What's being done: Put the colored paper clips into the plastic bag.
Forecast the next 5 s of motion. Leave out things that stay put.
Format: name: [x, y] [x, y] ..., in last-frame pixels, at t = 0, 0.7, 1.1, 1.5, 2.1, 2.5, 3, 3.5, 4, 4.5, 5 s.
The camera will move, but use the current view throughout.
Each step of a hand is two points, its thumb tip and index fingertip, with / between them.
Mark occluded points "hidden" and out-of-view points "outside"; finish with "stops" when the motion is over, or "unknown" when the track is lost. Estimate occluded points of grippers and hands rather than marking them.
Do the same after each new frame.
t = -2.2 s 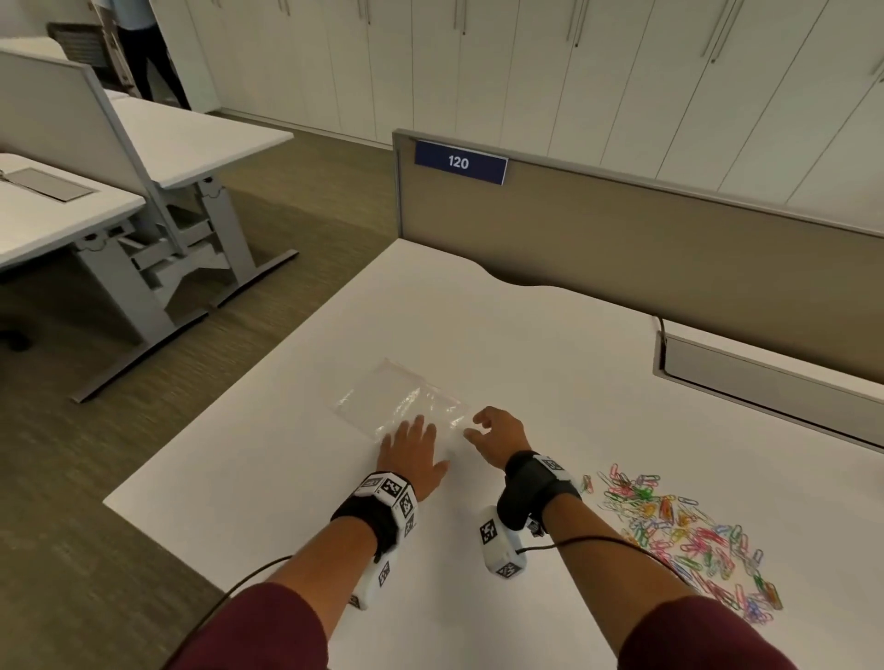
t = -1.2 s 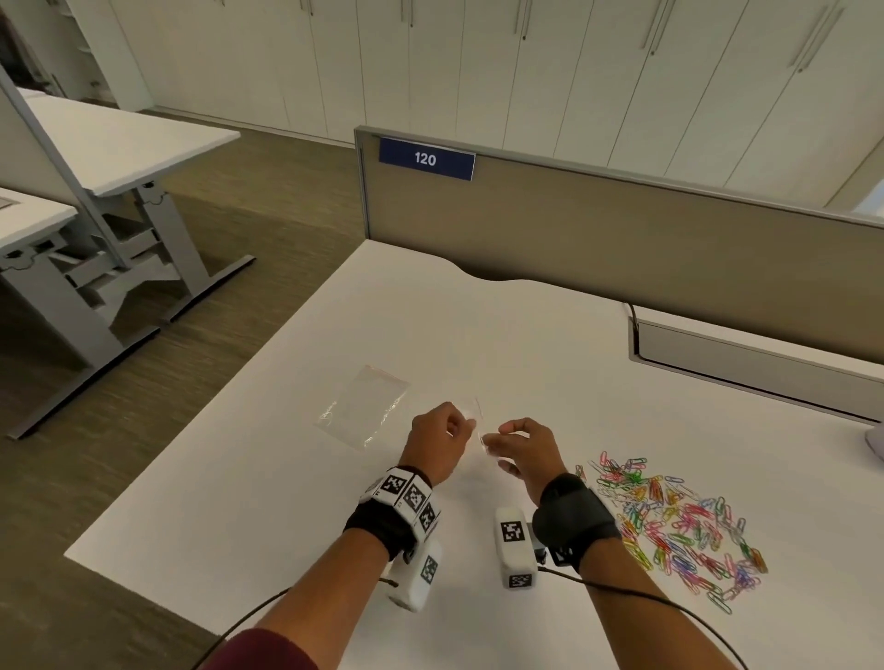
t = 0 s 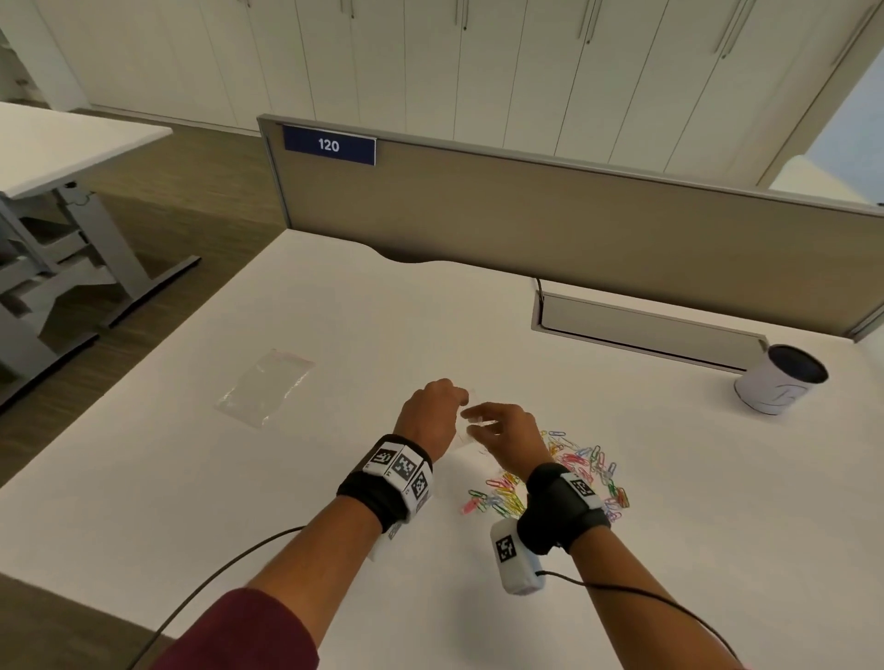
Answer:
transparent plastic zip bag: [463, 431] [487, 453] [493, 451] [497, 448] [510, 453] [512, 450] [513, 453] [503, 440] [515, 451] stops
bunch of colored paper clips: [555, 474] [525, 470] [524, 472] [526, 472] [537, 478] [534, 482] [533, 485] [536, 485] [536, 489] stops
left hand: [449, 407]/[465, 399] [483, 430]/[484, 421] [489, 432]/[494, 429] [492, 426]/[499, 424] [509, 426]/[511, 419] [512, 417]/[512, 413] [506, 419]/[511, 414] [489, 419]/[498, 417] [506, 432]/[513, 431] stops
right hand: [474, 426]/[467, 415] [524, 491]/[540, 439] [538, 474]/[528, 460] [551, 459]/[540, 456] [529, 413]/[533, 402] [523, 422]/[527, 422] [527, 421]/[518, 413] [556, 530]/[584, 469] [546, 501]/[546, 482] [571, 484]/[566, 473] [530, 431]/[534, 422]

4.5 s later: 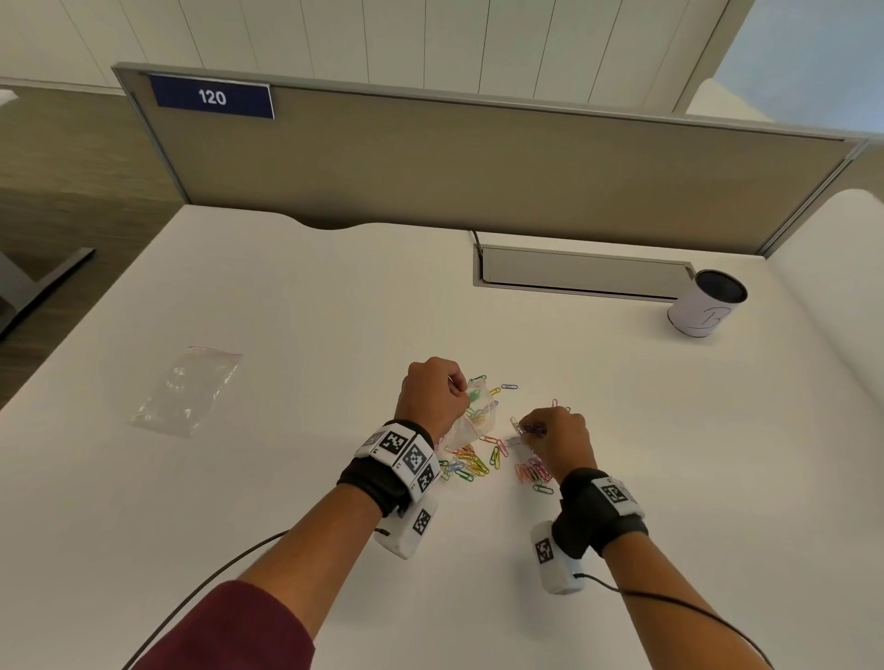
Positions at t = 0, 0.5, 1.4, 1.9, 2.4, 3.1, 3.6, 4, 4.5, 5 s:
transparent plastic zip bag: [470, 419] [465, 424] [429, 406] [406, 408] [406, 410] [427, 413] [440, 422] [428, 414] [404, 410] [398, 418]
bunch of colored paper clips: [496, 450] [494, 454] [476, 444] [466, 434] [459, 427] [465, 437] [463, 443] [459, 446] [457, 427] [451, 430]
left hand: [461, 397]/[468, 395] [464, 394]/[465, 390] [421, 376]/[424, 374] [400, 375]/[404, 373] [399, 380]/[405, 377] [421, 380]/[426, 378] [443, 381]/[444, 375] [419, 380]/[420, 376] [391, 381]/[395, 378] [389, 389]/[393, 385]
right hand: [529, 435]/[522, 426] [482, 395]/[485, 383] [522, 457]/[531, 426] [487, 458]/[499, 427] [476, 447]/[471, 435] [494, 399]/[493, 388] [455, 380]/[454, 378] [458, 360]/[446, 355] [468, 456]/[474, 424] [459, 442]/[443, 412]

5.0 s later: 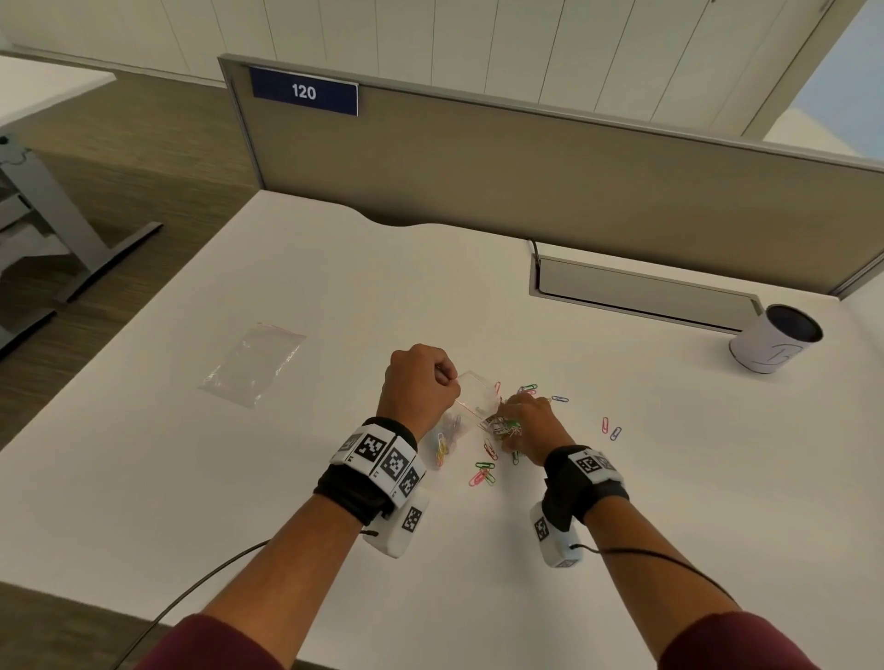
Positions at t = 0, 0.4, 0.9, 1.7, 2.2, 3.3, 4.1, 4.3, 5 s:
transparent plastic zip bag: [459, 414] [471, 417] [479, 421] [470, 419] [456, 425] [473, 427] [462, 438] stops
bunch of colored paper clips: [500, 434] [510, 436] [518, 442] [511, 447] [500, 440] [522, 435] [508, 450] stops
left hand: [453, 385]/[457, 382] [464, 386]/[469, 382] [479, 386]/[480, 381] [459, 384]/[462, 379] [447, 389]/[451, 383] [467, 396]/[472, 394] [465, 397]/[467, 393] [465, 397]/[466, 392] [453, 396]/[458, 399]
right hand: [506, 447]/[492, 415] [533, 424]/[519, 424] [521, 387]/[516, 377] [509, 388]/[513, 380] [475, 474]/[490, 419] [542, 429]/[543, 421] [487, 414]/[484, 396] [493, 406]/[475, 391] [522, 439]/[515, 417]

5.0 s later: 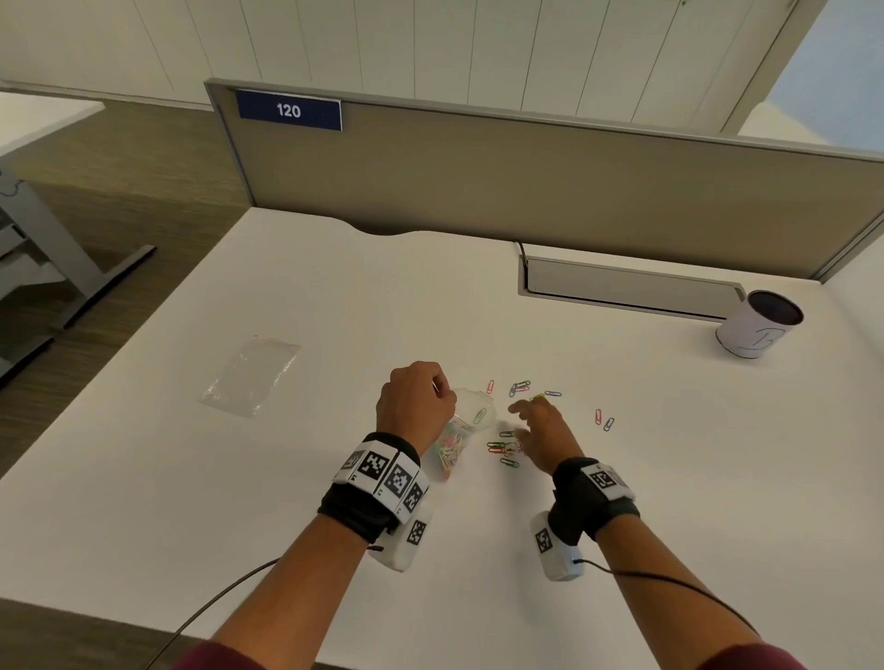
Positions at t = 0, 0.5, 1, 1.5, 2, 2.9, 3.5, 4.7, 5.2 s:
transparent plastic zip bag: [459, 431] [423, 417] [455, 418] [454, 420] [472, 427] [478, 430] [480, 442] [478, 435] [476, 433]
bunch of colored paper clips: [507, 437] [499, 424] [515, 431] [509, 435] [508, 434] [522, 437] [515, 448] [473, 453] [473, 448]
left hand: [445, 393]/[450, 396] [405, 385]/[411, 389] [429, 382]/[436, 388] [429, 392]/[435, 396] [448, 396]/[457, 390] [466, 403]/[473, 391] [474, 405]/[477, 390] [460, 409]/[467, 396] [458, 410]/[465, 398]
right hand: [517, 434]/[509, 413] [486, 423]/[477, 406] [551, 423]/[564, 400] [504, 411]/[519, 382] [509, 452]/[499, 430] [528, 411]/[526, 407] [495, 394]/[486, 395] [512, 457]/[498, 448] [509, 478]/[497, 422]

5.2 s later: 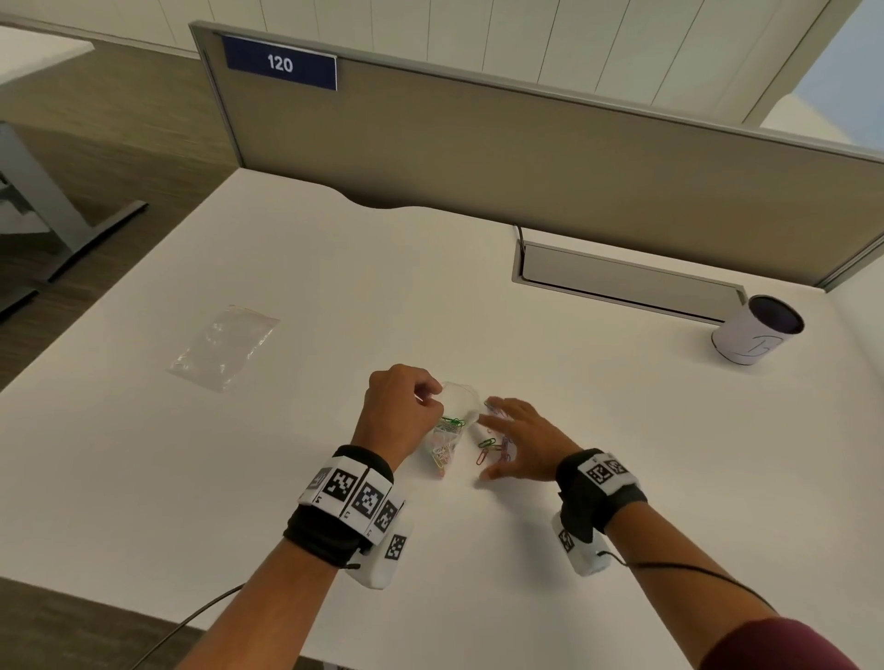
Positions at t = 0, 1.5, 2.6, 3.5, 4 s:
left hand: [432, 401]/[441, 389] [461, 401]/[462, 384] [448, 403]/[456, 391] [461, 403]/[466, 389] [454, 400]/[460, 388]
right hand: [483, 473]/[476, 414] [473, 403]/[475, 400] [504, 460]/[492, 454] [482, 407]/[476, 398] [556, 367]/[539, 357]

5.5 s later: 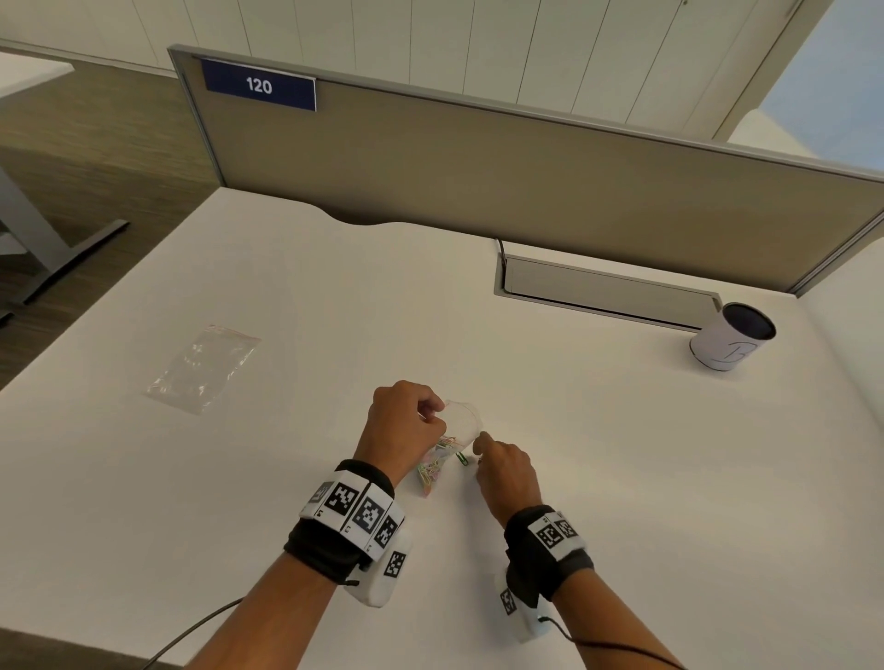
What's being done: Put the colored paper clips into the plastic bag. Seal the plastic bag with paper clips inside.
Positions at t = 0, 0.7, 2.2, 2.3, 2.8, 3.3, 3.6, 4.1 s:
transparent plastic zip bag: [445, 445] [442, 456] [414, 448] [418, 448] [418, 445] [415, 450] [414, 435] [427, 426]
bunch of colored paper clips: [432, 467] [433, 472] [401, 470] [407, 472] [405, 470] [407, 475] [412, 459] [427, 443]
left hand: [437, 419]/[445, 408] [442, 422]/[450, 411] [404, 418]/[409, 412] [406, 417]/[411, 411] [407, 420]/[413, 414] [410, 410]/[409, 399] [405, 400]/[397, 376] [410, 419]/[405, 400]
right hand: [490, 462]/[482, 449] [469, 414]/[469, 399] [458, 449]/[458, 437] [459, 453]/[453, 438] [480, 423]/[473, 411] [419, 431]/[427, 415] [428, 426]/[435, 427] [457, 409]/[457, 408]

